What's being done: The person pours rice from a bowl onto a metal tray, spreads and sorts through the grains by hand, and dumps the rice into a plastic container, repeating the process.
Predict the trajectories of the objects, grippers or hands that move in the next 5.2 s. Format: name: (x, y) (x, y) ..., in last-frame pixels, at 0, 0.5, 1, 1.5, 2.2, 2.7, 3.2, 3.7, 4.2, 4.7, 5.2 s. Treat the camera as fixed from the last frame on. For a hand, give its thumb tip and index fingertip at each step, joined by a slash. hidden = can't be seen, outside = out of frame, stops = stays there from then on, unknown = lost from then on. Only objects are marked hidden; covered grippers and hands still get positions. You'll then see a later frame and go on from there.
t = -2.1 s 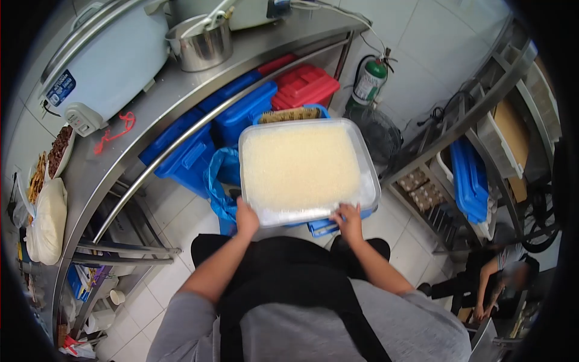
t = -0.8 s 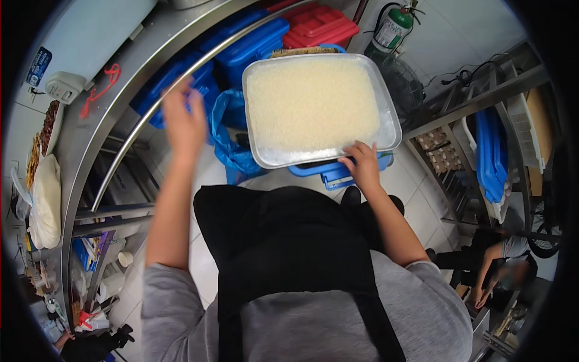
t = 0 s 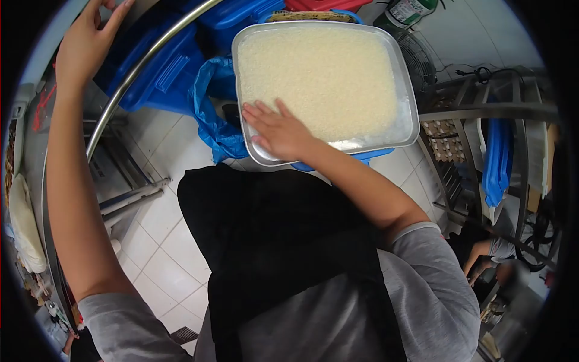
left hand: (127, 2)/(107, 10) (136, 3)/(109, 13) (137, 3)/(108, 14) outside/(111, 10) outside/(107, 8) outside/(107, 6) (131, 3)/(106, 12) (133, 4)/(106, 14) (130, 2)/(103, 9) outside/(101, 8) outside/(105, 9)
right hand: (257, 135)/(246, 109) (271, 108)/(260, 85) (267, 91)/(255, 68) (261, 85)/(245, 68) (262, 92)/(246, 74) (266, 63)/(260, 43) (289, 49)/(299, 31) (323, 60)/(331, 42) (311, 92)/(315, 70) (278, 107)/(284, 80) (320, 95)/(327, 72)

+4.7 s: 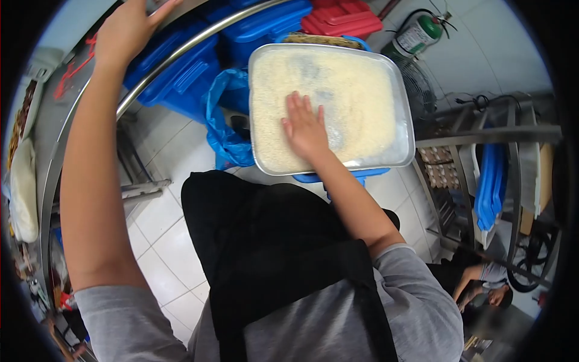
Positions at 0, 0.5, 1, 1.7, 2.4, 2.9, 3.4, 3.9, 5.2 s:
left hand: outside outside/(150, 1) (182, 4)/(155, 4) (176, 1)/(151, 0) (176, 2)/(147, 4) (175, 1)/(149, 2) outside (260, 141)/(255, 135) (277, 162)/(285, 159)
right hand: (286, 120)/(293, 97) (325, 114)/(333, 93) (337, 96)/(343, 78) (365, 119)/(373, 99) (336, 93)/(342, 75) (332, 78)/(337, 61) (353, 91)/(357, 73) (376, 123)/(385, 108) (351, 84)/(351, 73)

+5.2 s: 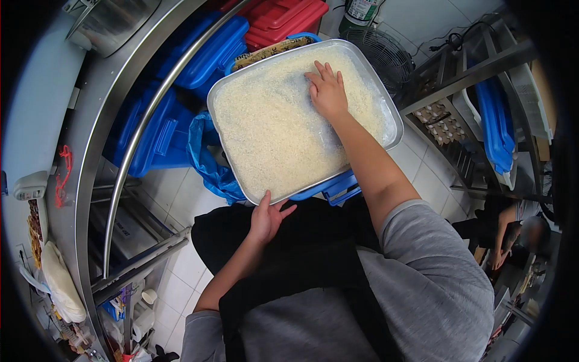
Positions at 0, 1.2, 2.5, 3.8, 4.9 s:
right hand: (311, 84)/(307, 73) (311, 72)/(309, 69) (300, 71)/(298, 59) (354, 110)/(356, 91) (377, 120)/(379, 105)

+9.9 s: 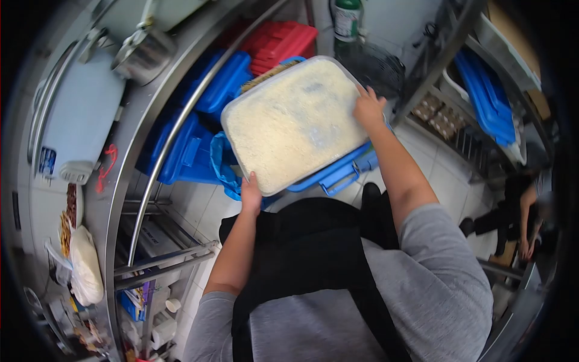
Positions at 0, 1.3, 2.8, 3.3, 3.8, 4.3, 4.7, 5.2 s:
rectangular metal tray: (299, 125) (303, 127) (299, 91) (310, 95) (325, 72) (306, 106) stops
left hand: (252, 172)/(255, 171) (256, 181)/(257, 173) (252, 192)/(234, 179) (250, 197)/(234, 184) (252, 201)/(238, 190) (252, 207)/(240, 197) (243, 190)/(236, 183) (252, 169)/(250, 170)
right hand: (358, 109)/(359, 104) (372, 114)/(382, 102) (310, 138)/(308, 131) (330, 121)/(333, 122) (332, 138)/(304, 116) (268, 166)/(252, 158) (300, 175)/(294, 146) (330, 150)/(319, 139)

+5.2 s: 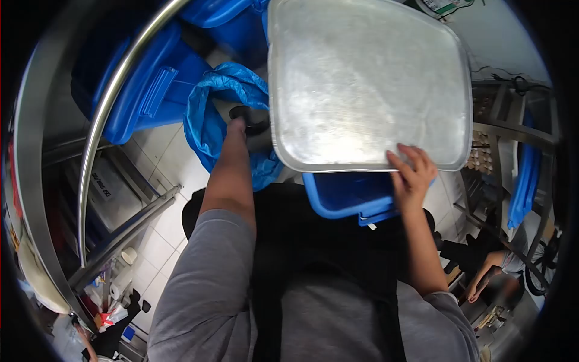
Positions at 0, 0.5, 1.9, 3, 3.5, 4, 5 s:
rectangular metal tray: (369, 87) (369, 87) (369, 87) (369, 87) (369, 87) (373, 106) (372, 109)
round metal bowl: (251, 120) (244, 131) (253, 131) (231, 146) (213, 154) (201, 150) hidden
left hand: (245, 114)/(241, 113) (233, 114)/(229, 112) (229, 131)/(234, 122) (223, 173)/(214, 156) (204, 183)/(198, 168) (172, 188)/(173, 164) unknown
right hand: (393, 172)/(389, 153) (400, 167)/(393, 148) (395, 167)/(390, 150) (397, 168)/(399, 157) (398, 173)/(400, 166) (387, 204)/(388, 198) (384, 204)/(385, 198)

